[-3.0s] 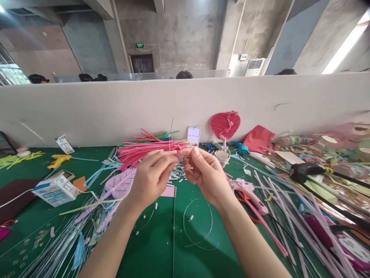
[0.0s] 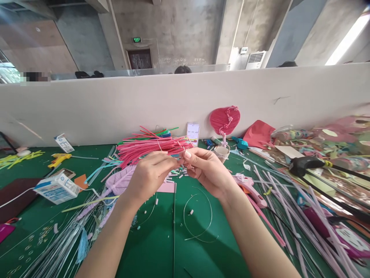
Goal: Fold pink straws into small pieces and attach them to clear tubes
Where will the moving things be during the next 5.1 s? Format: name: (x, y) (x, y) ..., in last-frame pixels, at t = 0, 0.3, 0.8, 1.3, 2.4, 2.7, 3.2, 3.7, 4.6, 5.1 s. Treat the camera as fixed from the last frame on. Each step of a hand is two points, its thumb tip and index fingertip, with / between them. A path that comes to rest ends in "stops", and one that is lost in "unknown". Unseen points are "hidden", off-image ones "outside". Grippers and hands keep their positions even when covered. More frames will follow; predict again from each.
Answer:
thin clear tube: (180, 157) (184, 160) (187, 160) (187, 164) (178, 162) (178, 162) (175, 160) (175, 161) (164, 174) (166, 184)
left hand: (177, 165)/(183, 166) (178, 169)/(188, 168) (182, 168)/(185, 173) (186, 175)/(187, 180) (170, 154)/(175, 165) (172, 155)/(179, 166) (175, 159)/(174, 174) (181, 166)/(182, 185) (176, 160)/(177, 176) (182, 165)/(184, 174)
right hand: (184, 153)/(183, 159) (193, 159)/(193, 161) (193, 147)/(190, 157) (190, 148)/(190, 159) (181, 158)/(175, 160) (181, 158)/(175, 161) (181, 161)/(180, 168) (185, 166)/(186, 176) (179, 160)/(177, 163) (183, 163)/(181, 169)

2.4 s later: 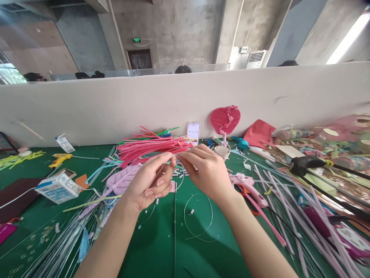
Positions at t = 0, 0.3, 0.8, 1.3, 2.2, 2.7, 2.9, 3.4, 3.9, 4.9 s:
thin clear tube: (178, 162) (178, 162) (176, 160) (176, 161) (164, 174) (166, 184) (163, 184) (161, 183) (160, 186) (167, 162)
left hand: (170, 154)/(175, 165) (172, 155)/(179, 166) (175, 159)/(174, 173) (182, 166)/(182, 185) (176, 160)/(177, 176) (182, 165)/(184, 174) (179, 162)/(185, 172) (178, 163)/(181, 173) (176, 164)/(176, 172) (171, 163)/(168, 173)
right hand: (182, 158)/(175, 160) (181, 158)/(176, 161) (182, 161)/(181, 167) (185, 166)/(187, 175) (180, 160)/(177, 163) (183, 163)/(181, 169) (183, 163)/(181, 168) (181, 163)/(180, 168) (180, 163)/(181, 167) (176, 166)/(175, 151)

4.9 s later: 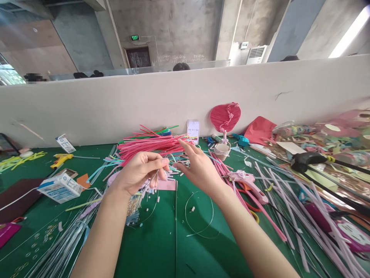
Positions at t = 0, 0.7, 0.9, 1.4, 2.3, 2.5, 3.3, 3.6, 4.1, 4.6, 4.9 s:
thin clear tube: (166, 161) (174, 160) (176, 162) (177, 156) (180, 151) (178, 150) (172, 146) (175, 146) (173, 146) (175, 152) (183, 163)
left hand: (170, 161)/(168, 171) (176, 174)/(175, 187) (176, 165)/(174, 180) (169, 159)/(168, 175) (163, 154)/(162, 168) (159, 151)/(158, 164) (148, 138)/(143, 157) (149, 151)/(152, 160) (144, 152)/(148, 157) (151, 158)/(153, 167) (170, 163)/(170, 172)
right hand: (176, 164)/(175, 149) (171, 164)/(178, 186) (179, 153)/(185, 178) (184, 149)/(190, 171) (193, 143)/(198, 164) (189, 145)/(196, 164) (183, 148)/(191, 163) (188, 144)/(195, 162) (188, 144)/(195, 163) (189, 143)/(185, 160) (184, 152)/(178, 170)

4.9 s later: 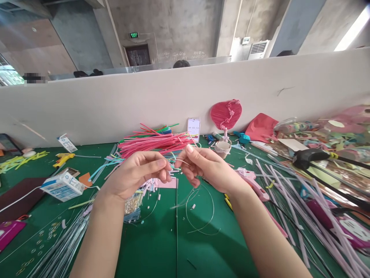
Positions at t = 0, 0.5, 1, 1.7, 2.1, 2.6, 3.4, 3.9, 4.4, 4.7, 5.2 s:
thin clear tube: (182, 161) (184, 153) (182, 148) (182, 151) (182, 150) (180, 150) (190, 166) (185, 166) (187, 185) (186, 179) (187, 165)
left hand: (169, 161)/(169, 170) (166, 161)/(165, 163) (167, 158)/(162, 156) (167, 154)/(165, 149) (167, 155)/(164, 156) (167, 154)/(164, 153) (167, 156)/(165, 159) (168, 156)/(168, 159) (166, 155)/(170, 158) (167, 155)/(167, 162) (172, 156)/(166, 164)
right hand: (183, 149)/(178, 167) (184, 145)/(184, 160) (184, 144)/(183, 158) (183, 147)/(183, 165) (185, 140)/(172, 150) (180, 146)/(171, 153) (178, 150)/(174, 152) (181, 152)/(183, 158) (183, 156)/(183, 166) (179, 157)/(182, 165) (184, 157)/(185, 165)

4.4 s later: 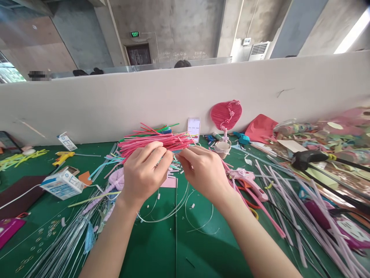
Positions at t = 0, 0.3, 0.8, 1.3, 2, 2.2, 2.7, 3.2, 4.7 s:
thin clear tube: (187, 184) (186, 178) (188, 164) (185, 158) (180, 156) (178, 155) (176, 154) stops
left hand: (167, 154)/(170, 157) (168, 154)/(167, 161) (173, 155)/(167, 163) (170, 152)/(163, 159) (170, 152)/(163, 162) (172, 153)/(166, 161) (168, 151)/(166, 154) (170, 152)/(165, 155) (167, 150)/(168, 149)

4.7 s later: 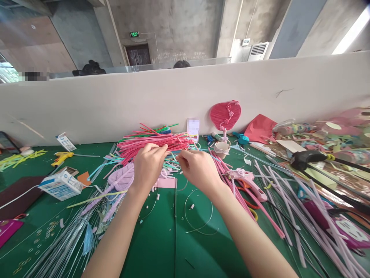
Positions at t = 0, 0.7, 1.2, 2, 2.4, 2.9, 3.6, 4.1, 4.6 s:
thin clear tube: (174, 154) (173, 154) (172, 154) (173, 155) (172, 154) (171, 153) (166, 151) (163, 149) (159, 144)
left hand: (166, 151)/(167, 150) (166, 151)/(168, 153) (164, 150)/(165, 153) (167, 151)/(168, 146) (164, 150)/(165, 149) (160, 148)/(162, 148) (141, 143)/(146, 146) (135, 143)/(139, 146) (120, 146)/(124, 150)
right hand: (181, 158)/(182, 164) (180, 157)/(181, 163) (180, 157)/(180, 164) (181, 157)/(181, 163) (181, 157)/(181, 163) (181, 157)/(181, 165) (183, 156)/(182, 164) (184, 157)/(182, 164) (196, 148)/(195, 157)

